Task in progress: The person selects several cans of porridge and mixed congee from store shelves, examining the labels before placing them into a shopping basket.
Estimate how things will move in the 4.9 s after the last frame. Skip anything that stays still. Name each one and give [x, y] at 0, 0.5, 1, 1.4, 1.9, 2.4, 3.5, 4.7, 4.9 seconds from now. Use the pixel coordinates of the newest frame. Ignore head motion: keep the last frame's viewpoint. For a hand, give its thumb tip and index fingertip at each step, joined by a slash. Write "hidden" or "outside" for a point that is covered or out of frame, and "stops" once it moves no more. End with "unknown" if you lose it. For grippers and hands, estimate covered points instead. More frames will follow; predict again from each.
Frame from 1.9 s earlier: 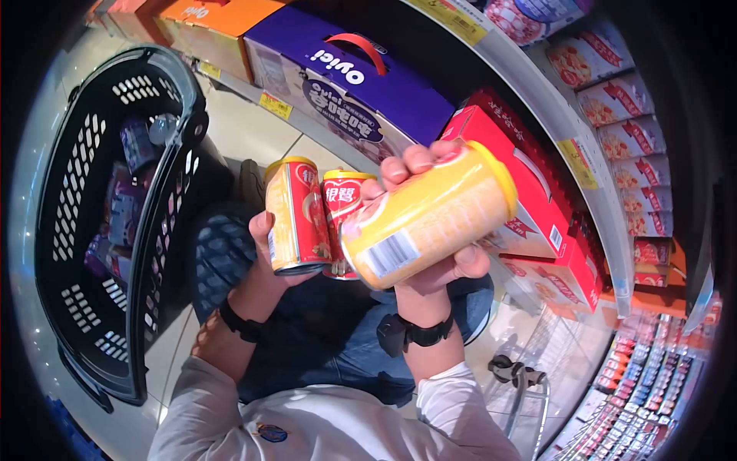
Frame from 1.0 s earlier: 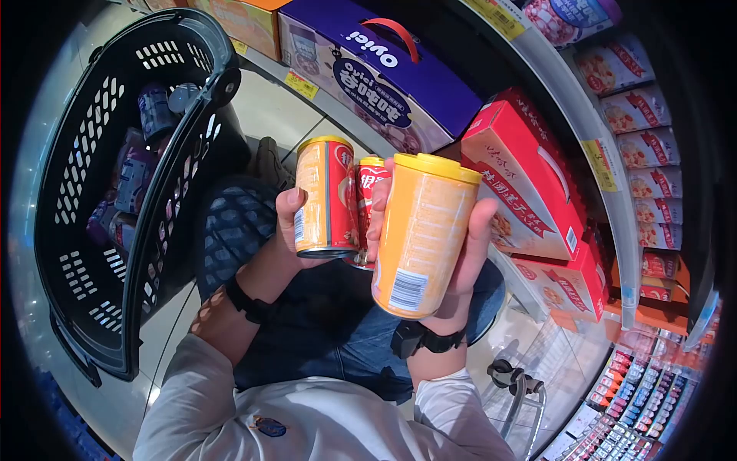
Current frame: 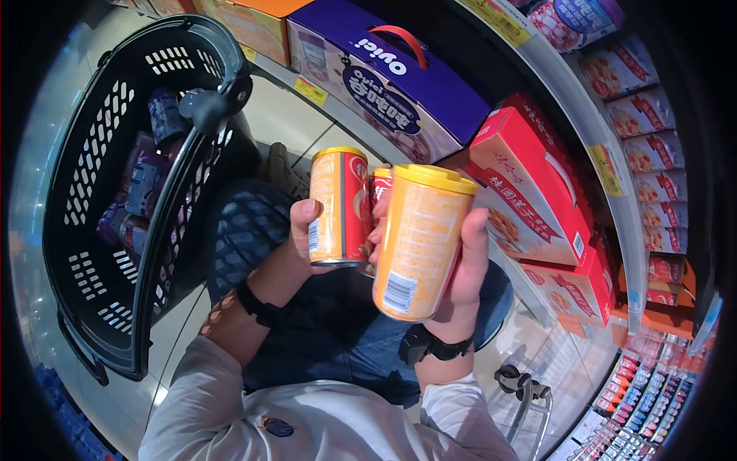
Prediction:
red and yellow congee can: [421, 242] [440, 217] [411, 293] [407, 241] [425, 217] [442, 204] [432, 205] [154, 313] [89, 225]
red and yellow congee can: [340, 207] [341, 217] [227, 309] [45, 319] [97, 157] [177, 170] [207, 184] [140, 187] [140, 187]
red and yellow congee can: [380, 213] [387, 227] [294, 336] [63, 316] [114, 172] [190, 184] [178, 147] [178, 159] [178, 159]
left hand: [291, 197]/[374, 188] [313, 219]/[384, 172] [160, 353]/[263, 253] unknown
right hand: [501, 211]/[398, 185] [490, 194]/[457, 155] [494, 254]/[372, 200] [463, 192]/[366, 168] [469, 177]/[403, 152] [480, 172]/[431, 153] [470, 176]/[424, 157] [162, 366]/[180, 201] [239, 318]/[245, 180]

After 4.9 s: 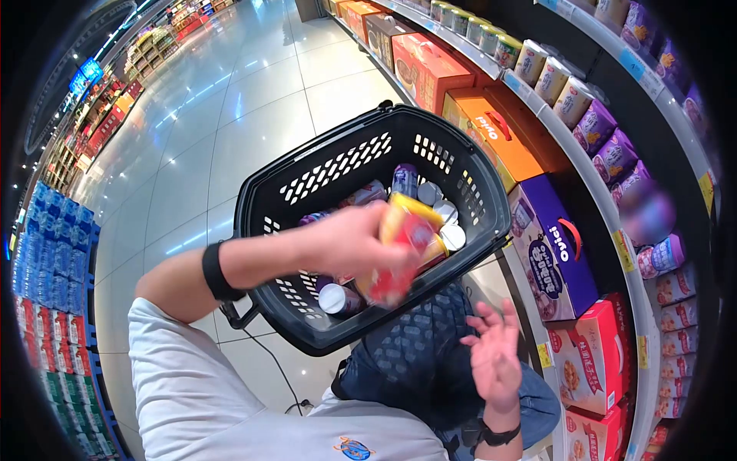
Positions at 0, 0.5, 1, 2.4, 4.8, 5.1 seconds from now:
red and yellow congee can: [397, 250] [367, 269] [371, 265] [357, 246] stops
left hand: [412, 258]/[398, 238] [384, 268]/[362, 271] [388, 265]/[351, 276] [360, 352]/[377, 302] [328, 323]/[340, 287] [330, 322]/[341, 288]
right hand: [500, 354]/[504, 297] [522, 353]/[518, 333] [526, 350]/[524, 341] [563, 423]/[577, 410] [557, 411]/[560, 411] [558, 414]/[560, 412]

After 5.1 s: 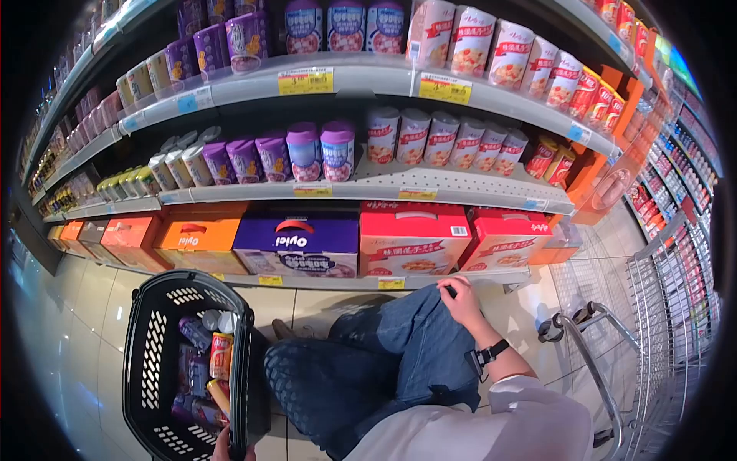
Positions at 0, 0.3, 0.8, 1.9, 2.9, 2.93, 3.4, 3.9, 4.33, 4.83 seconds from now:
cream porridge cup with white lid: [198, 165] [198, 165] [198, 165] [198, 165] [198, 165] [198, 165] [197, 167] [182, 169] [187, 362] [253, 422]
left hand: [249, 450]/[227, 429] [248, 448]/[227, 429] [245, 451]/[225, 433] [231, 447]/[213, 434] [231, 448]/[211, 434] [231, 448]/[211, 434] [229, 448]/[208, 432] [228, 449]/[208, 432] [225, 441]/[206, 434] [281, 440]/[234, 403]
right hand: [442, 290]/[442, 287] [442, 290]/[442, 287] [440, 289]/[438, 287] [440, 290]/[438, 287] [181, 189]/[178, 169] [177, 182]/[175, 159] [195, 178]/[197, 142] [191, 170]/[169, 148] [202, 364]/[166, 341] [266, 446]/[223, 400]

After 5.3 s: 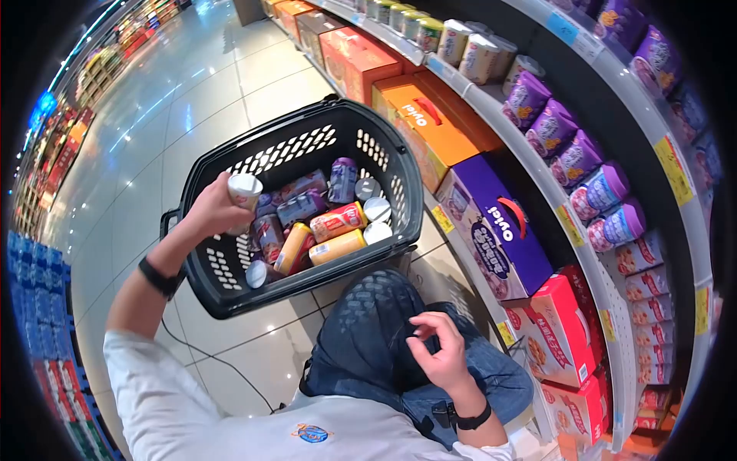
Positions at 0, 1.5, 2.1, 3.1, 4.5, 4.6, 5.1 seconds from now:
cream porridge cup with white lid: [241, 202] [247, 246] stops
cream porridge cup with white lid: [478, 59] [478, 59] [479, 58] [327, 120] [365, 177] stops
left hand: [249, 214]/[236, 187] [288, 161]/[282, 148] [499, 65]/[461, 37] [336, 123]/[316, 96] [468, 48]/[442, 18] [477, 47]/[450, 14] [468, 43]/[444, 15]
right hand: [412, 339]/[416, 321] [446, 339]/[448, 332] [476, 374]/[480, 368] [456, 359]/[456, 355] [471, 363]/[472, 358] [477, 369]/[479, 364] [478, 371]/[479, 366]

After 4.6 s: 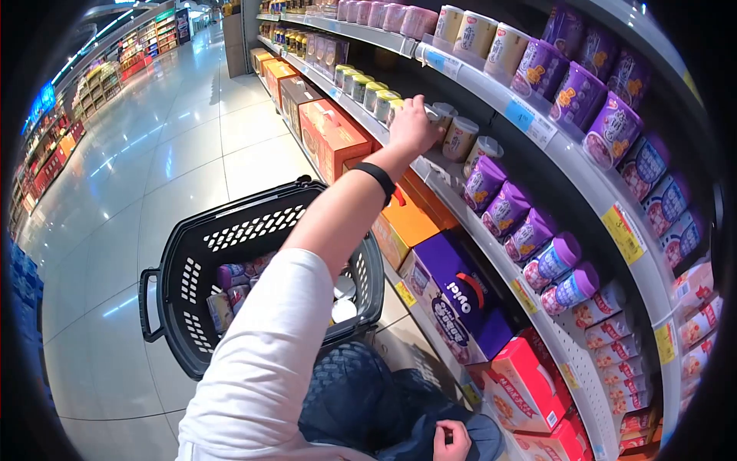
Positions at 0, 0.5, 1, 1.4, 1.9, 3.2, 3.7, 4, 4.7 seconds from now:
cream porridge cup with white lid: [427, 122] [426, 119] [337, 233] [321, 247] [303, 235] [347, 293] [354, 294] stops
left hand: [440, 132]/[419, 99] [433, 128]/[412, 99] [344, 237]/[333, 203] [329, 258]/[315, 222] [313, 240]/[301, 207] [355, 293]/[345, 272] [341, 365]/[325, 326] [333, 352]/[330, 318] [336, 351]/[336, 320]
right hand: [441, 428]/[442, 423] [442, 429]/[443, 425] [421, 426]/[421, 422] [421, 442]/[420, 439] [417, 433]/[416, 428] [434, 426]/[436, 425] [492, 448]/[495, 447] outside/[507, 454] outside/[506, 453]

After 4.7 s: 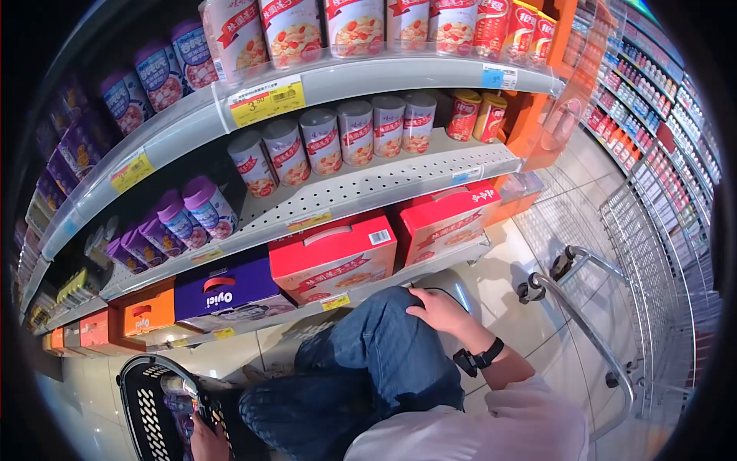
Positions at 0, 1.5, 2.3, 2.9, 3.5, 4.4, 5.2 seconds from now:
white and red Wahaha congee can: [418, 123] [418, 123] [418, 123] [415, 129] [409, 132] [293, 409] [279, 411]
white and red Wahaha congee can: [388, 126] [388, 126] [388, 126] [388, 126] [390, 145] [302, 403] [310, 383]
left hand: [219, 427]/[198, 415] outside [287, 352]/[292, 351] [299, 352]/[303, 354] [300, 354]/[303, 354] [313, 453]/[304, 400] [260, 438]/[291, 403]
right hand: [409, 310]/[412, 288] [407, 308]/[413, 290] [397, 178]/[398, 156] [387, 121]/[393, 93] [415, 154]/[410, 111] [292, 431]/[256, 396] [280, 336]/[267, 329]

